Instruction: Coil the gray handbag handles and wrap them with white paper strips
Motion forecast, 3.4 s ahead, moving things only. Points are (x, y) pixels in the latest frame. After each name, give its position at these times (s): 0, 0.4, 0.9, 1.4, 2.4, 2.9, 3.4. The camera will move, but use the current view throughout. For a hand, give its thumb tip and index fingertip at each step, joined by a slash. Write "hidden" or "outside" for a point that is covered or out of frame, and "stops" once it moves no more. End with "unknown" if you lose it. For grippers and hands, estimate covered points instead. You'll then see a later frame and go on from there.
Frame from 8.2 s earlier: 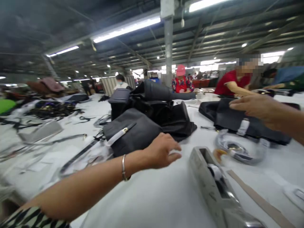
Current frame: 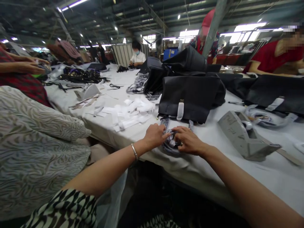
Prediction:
coiled gray strap with gold clasps: (172, 141) (172, 142) (175, 144) (178, 146) (181, 144) hidden hidden
left hand: (171, 135)/(166, 133) (168, 153)/(169, 141) (170, 151)/(171, 147) (178, 157)/(179, 147) (180, 158)/(178, 149) unknown
right hand: (179, 145)/(176, 142) (178, 147)/(173, 143) (183, 151)/(178, 152) (183, 159)/(175, 147) (205, 97)/(207, 99) (190, 97)/(194, 88) (152, 109)/(150, 105)

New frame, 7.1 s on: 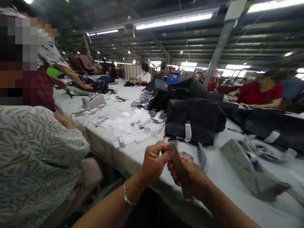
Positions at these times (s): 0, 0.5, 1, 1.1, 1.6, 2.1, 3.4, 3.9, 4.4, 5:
coiled gray strap with gold clasps: (186, 158) (186, 158) (188, 162) (188, 161) (184, 152) (189, 155) (191, 165) stops
white paper strip with brown backing: (180, 170) (220, 203) outside outside (187, 182) (196, 184) (193, 183) (194, 190) (191, 173) (193, 170)
left hand: (174, 150)/(171, 157) (199, 189)/(203, 181) (184, 178)/(187, 169) (186, 174)/(187, 169) (190, 157)/(185, 155) (190, 165)/(187, 161) (191, 179)/(194, 156) (192, 178)/(197, 172) (187, 173)/(196, 159) (190, 170)/(192, 155)
right hand: (174, 156)/(170, 161) (216, 189)/(208, 187) (223, 203)/(219, 207) (221, 201)/(217, 204) (186, 168)/(185, 170) (189, 161)/(187, 156) (197, 166)/(194, 167) (205, 207)/(195, 193) (196, 170)/(191, 169) (193, 167)/(192, 161)

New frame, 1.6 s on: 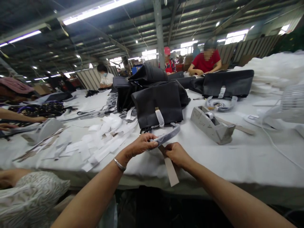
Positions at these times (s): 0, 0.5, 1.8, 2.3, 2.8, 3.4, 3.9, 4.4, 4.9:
coiled gray strap with gold clasps: (156, 140) (162, 139) (168, 148) (171, 147) stops
white paper strip with brown backing: (168, 165) (173, 164) (173, 163) (175, 168) (169, 154) (170, 151) stops
left hand: (159, 144)/(158, 142) (164, 149)/(163, 146) (171, 160)/(167, 139) (172, 158)/(174, 151) (165, 157)/(169, 140) (168, 153)/(166, 138) (167, 152)/(165, 140) (169, 151)/(171, 153) (172, 159)/(172, 153)
right hand: (164, 152)/(164, 155) (162, 146)/(160, 142) (172, 146)/(170, 148) (186, 178)/(175, 171) (172, 150)/(168, 151) (168, 149)/(167, 143) (165, 145)/(170, 143) (166, 143)/(170, 141) (167, 143)/(169, 144)

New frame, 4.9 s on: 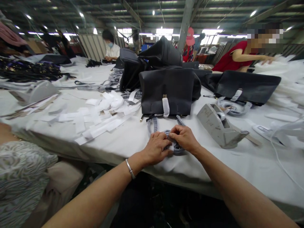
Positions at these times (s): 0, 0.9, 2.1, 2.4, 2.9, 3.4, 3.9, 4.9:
white paper strip with brown backing: (170, 142) (169, 145) (169, 149) (168, 149) (171, 148) stops
left hand: (172, 152)/(172, 146) (174, 149)/(171, 147) (170, 149)/(172, 147) (165, 152)/(170, 151) (172, 153)/(170, 149) stops
right hand: (170, 135)/(172, 136) (171, 142)/(173, 143) (171, 154)/(168, 155) (170, 157)/(169, 156) (180, 162)/(176, 163) (244, 120)/(240, 125) (232, 123)/(235, 126) (221, 148)/(219, 149)

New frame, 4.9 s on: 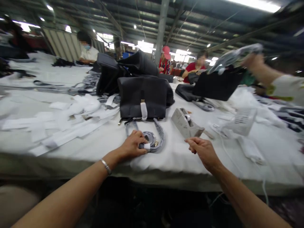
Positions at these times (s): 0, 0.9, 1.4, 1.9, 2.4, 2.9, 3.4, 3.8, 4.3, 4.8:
coiled gray strap with gold clasps: (149, 139) (146, 140) (146, 141) (146, 140) (145, 139) (146, 140) (142, 133) (142, 132) (143, 134) (140, 135)
white paper strip with brown backing: (147, 146) (146, 146) (146, 145) (146, 146) (145, 145) (147, 146) (142, 140) (140, 140) (138, 144) (134, 146)
small piece of clear tape: (187, 141) (147, 148) (148, 146) (147, 147) hidden hidden hidden hidden hidden hidden
left hand: (145, 152)/(147, 146) (146, 150)/(147, 145) (145, 149)/(148, 141) (144, 152)/(145, 148) (143, 150)/(146, 146) (144, 149)/(146, 145) (143, 144)/(141, 138) (142, 144)/(139, 136) (139, 148)/(142, 141) (140, 147)/(138, 148)
right hand: (185, 141)/(184, 143) (146, 148)/(149, 144) (149, 148)/(149, 145) (148, 150)/(149, 145) (148, 150)/(150, 145) (148, 149)/(150, 148) (144, 145)/(149, 145) (147, 145)/(145, 142) (141, 145)/(143, 146) (144, 145)/(148, 143)

